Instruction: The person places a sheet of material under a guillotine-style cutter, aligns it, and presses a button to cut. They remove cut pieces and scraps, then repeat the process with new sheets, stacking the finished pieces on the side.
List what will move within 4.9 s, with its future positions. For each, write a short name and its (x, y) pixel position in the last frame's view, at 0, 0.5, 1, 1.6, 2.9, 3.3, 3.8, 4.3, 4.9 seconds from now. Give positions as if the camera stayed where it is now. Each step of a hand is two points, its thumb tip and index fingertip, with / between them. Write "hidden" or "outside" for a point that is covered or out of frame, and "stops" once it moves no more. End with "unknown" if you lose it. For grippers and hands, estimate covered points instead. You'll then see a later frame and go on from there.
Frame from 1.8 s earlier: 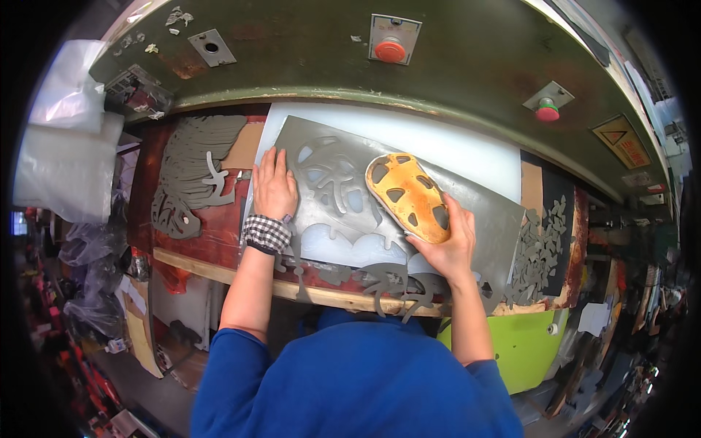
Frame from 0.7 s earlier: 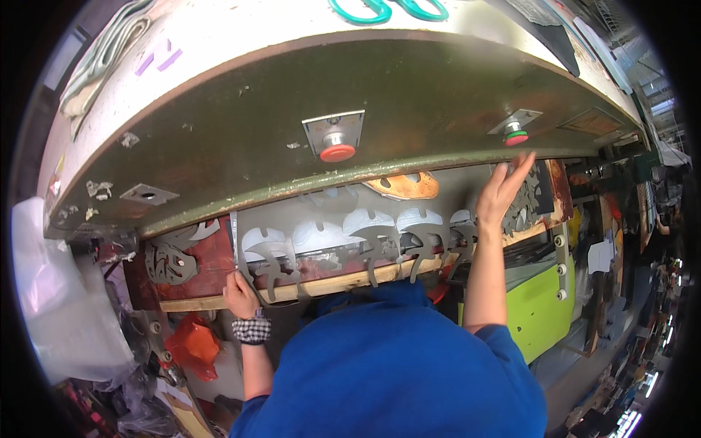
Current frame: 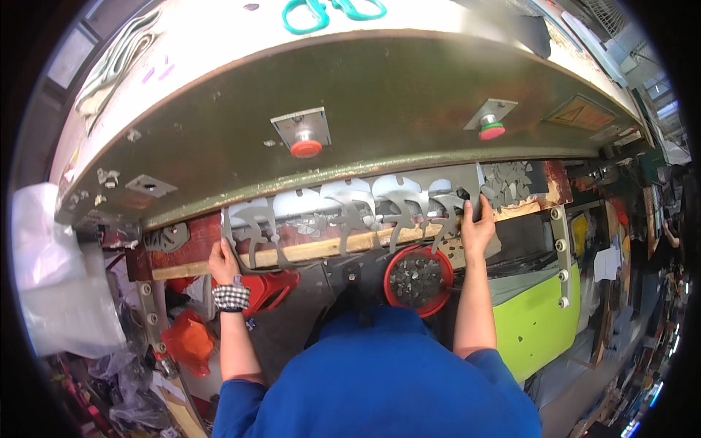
yellow cutting die: (355, 138) (355, 138) (342, 128) (477, 150) (415, 137) (423, 143) hidden hidden (406, 134)
grey sheet full of cut-outs: (353, 199) (341, 196) (353, 206) (353, 206) (351, 186) (344, 190) (340, 146) (351, 185) (351, 201)
white cutting board: (350, 192) (342, 175) (345, 159) (345, 159) (349, 166) (343, 177) (326, 180) (349, 176) (350, 140)
left hand: (221, 236)/(225, 243) (210, 233)/(207, 229) (317, 176)/(316, 158) (304, 171)/(303, 153) (261, 179)/(260, 165) (216, 248)/(206, 238) (211, 204)/(206, 202) (218, 214)/(222, 219) (212, 206)/(201, 201)
right hand: (472, 196)/(484, 191) (430, 186)/(450, 165) (389, 198)/(406, 151) (480, 207)/(516, 192) (458, 189)/(474, 167) (465, 172)/(479, 157) (429, 88)/(492, 89) (450, 185)/(461, 178) (415, 175)/(438, 141)

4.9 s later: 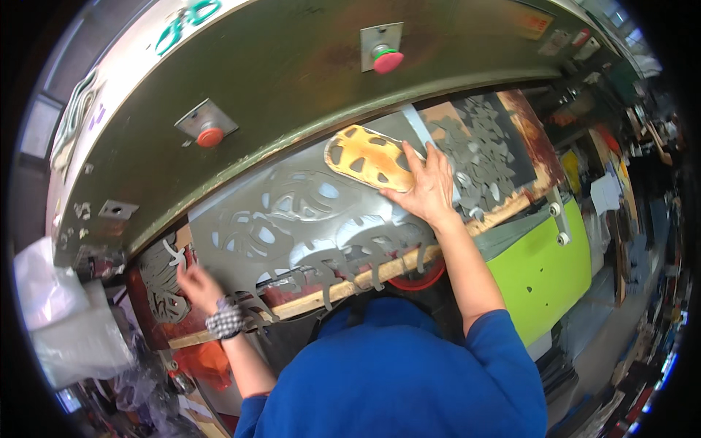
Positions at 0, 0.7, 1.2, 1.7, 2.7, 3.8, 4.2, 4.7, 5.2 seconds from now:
yellow cutting die: (372, 159) (523, 144) (506, 176) (517, 185) stops
grey cut shoe upper: (246, 233) (246, 233) (246, 233) (246, 233) (246, 233) (246, 233) (246, 233) (260, 270) (132, 263)
grey cut shoe upper: (301, 195) (301, 195) (301, 195) (301, 195) (318, 224) (204, 183) (121, 210) hidden hidden
grey cut shoe upper: hidden (389, 188) (389, 188) (338, 132) hidden hidden hidden hidden hidden
left hand: (197, 267)/(185, 264) (310, 207)/(309, 183) (341, 200)/(346, 173) (294, 126)/(312, 131) (358, 254)/(360, 238) (174, 182)/(190, 180) (111, 204)/(114, 199) (292, 287)/(293, 274) (126, 277)/(128, 265)
right hand: (396, 188)/(415, 145) (520, 168)/(528, 161) (495, 201)/(520, 192) (396, 203)/(414, 174) (414, 222)/(425, 196) (326, 246)/(335, 211) (334, 248)/(338, 214) (343, 244)/(345, 213) (353, 249)/(360, 225)

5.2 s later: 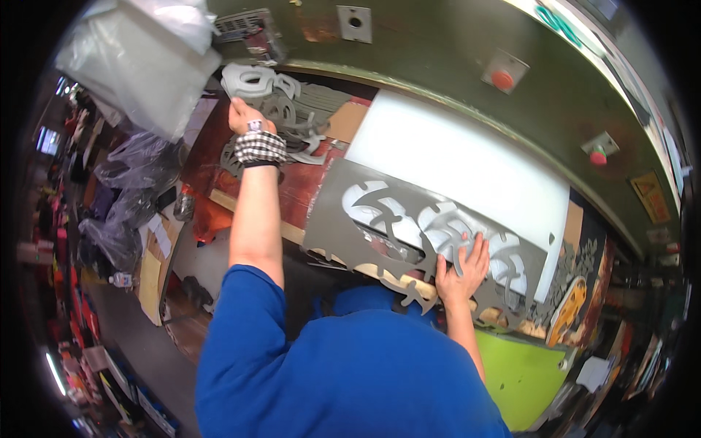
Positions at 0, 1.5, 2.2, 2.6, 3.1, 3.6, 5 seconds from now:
grey sheet full of cut-outs: (422, 241) (422, 241) (437, 244) (430, 272) outside (315, 416) (315, 416)
grey cut shoe upper: (263, 93) (255, 164) hidden hidden hidden hidden hidden
left hand: (235, 98)/(246, 91) (269, 202)/(274, 183) (331, 172)/(328, 167) (373, 147)/(368, 143) (467, 347)/(465, 348) (288, 358)/(290, 354) outside
right hand: (441, 258)/(462, 246) (504, 298)/(518, 287) (505, 321)/(505, 319) (440, 384)/(439, 381) unknown

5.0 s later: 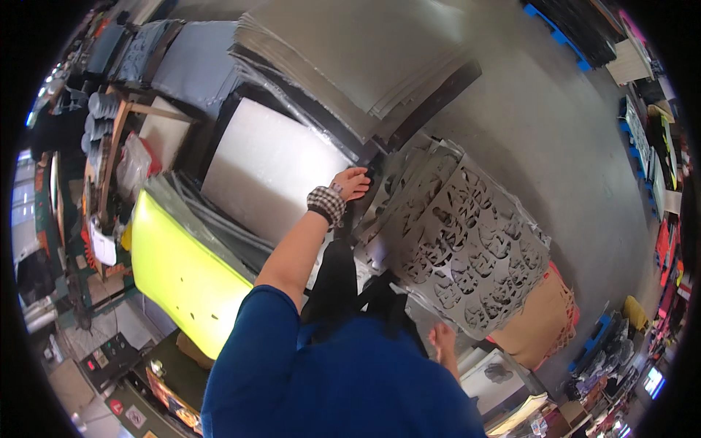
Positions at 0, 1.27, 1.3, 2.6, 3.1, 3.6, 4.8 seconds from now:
large smooth grey sheet: (361, 44) (350, 19) (348, 20) (354, 82) (386, 66) (369, 63) (337, 226)
left hand: (362, 176)/(364, 173) (343, 69)/(348, 74) (341, 68)/(345, 74) (369, 158)/(369, 150) (393, 158)/(391, 151) (397, 153)/(394, 147) (314, 296)/(314, 294)
right hand: (435, 326)/(432, 329) (408, 351)/(409, 350) (408, 352)/(409, 351) (456, 63)/(479, 62) (476, 58)/(495, 62) (381, 79)/(386, 83) (346, 294)/(350, 293)

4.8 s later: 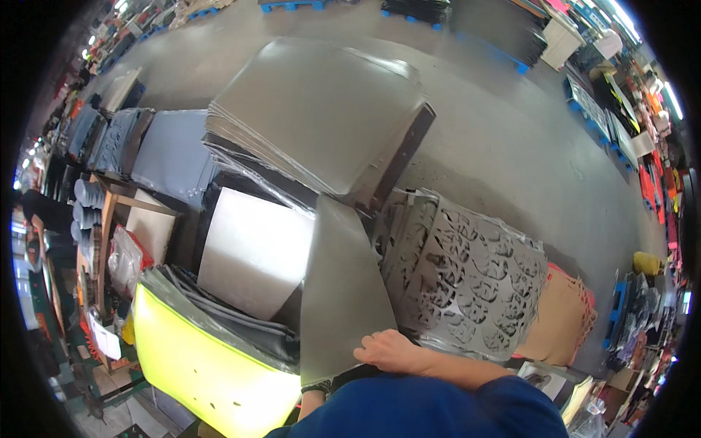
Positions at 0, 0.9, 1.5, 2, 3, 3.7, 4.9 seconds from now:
large smooth grey sheet: (342, 296) (419, 374) outside outside outside outside outside
left hand: (332, 367)/(332, 364) (363, 407)/(360, 405) outside outside outside outside outside
right hand: (367, 357)/(371, 354) (464, 408)/(464, 406) (412, 326)/(392, 301) (303, 391)/(305, 385) outside outside outside

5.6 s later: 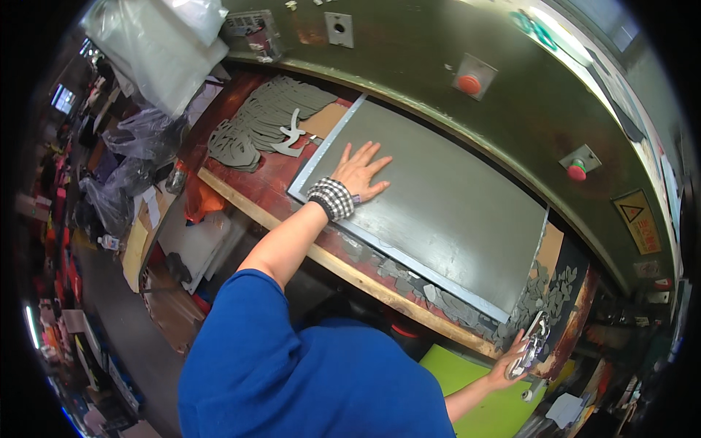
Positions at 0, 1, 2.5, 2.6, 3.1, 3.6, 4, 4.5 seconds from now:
yellow cutting die: (530, 345) (386, 168) (412, 155) (412, 155) (411, 199) (419, 188) (452, 217) (400, 196)
large smooth grey sheet: (433, 208) (433, 208) (450, 194) (443, 198) (424, 210) stops
white cutting board: (429, 210) (429, 210) (440, 197) (432, 202) (422, 216) stops
left hand: (384, 182)/(387, 157) (350, 193)/(350, 172) (391, 202)/(386, 205) (387, 183)/(385, 180) (368, 208)/(368, 203) (346, 178)/(338, 182) (338, 190)/(336, 173) (329, 175)/(331, 166)
right hand: (530, 370)/(524, 335) (365, 204)/(395, 178) (497, 212)/(501, 208) (459, 183)/(476, 170) (400, 236)/(439, 204) (422, 222)/(448, 195) (427, 266)/(476, 241) (373, 240)/(421, 206)

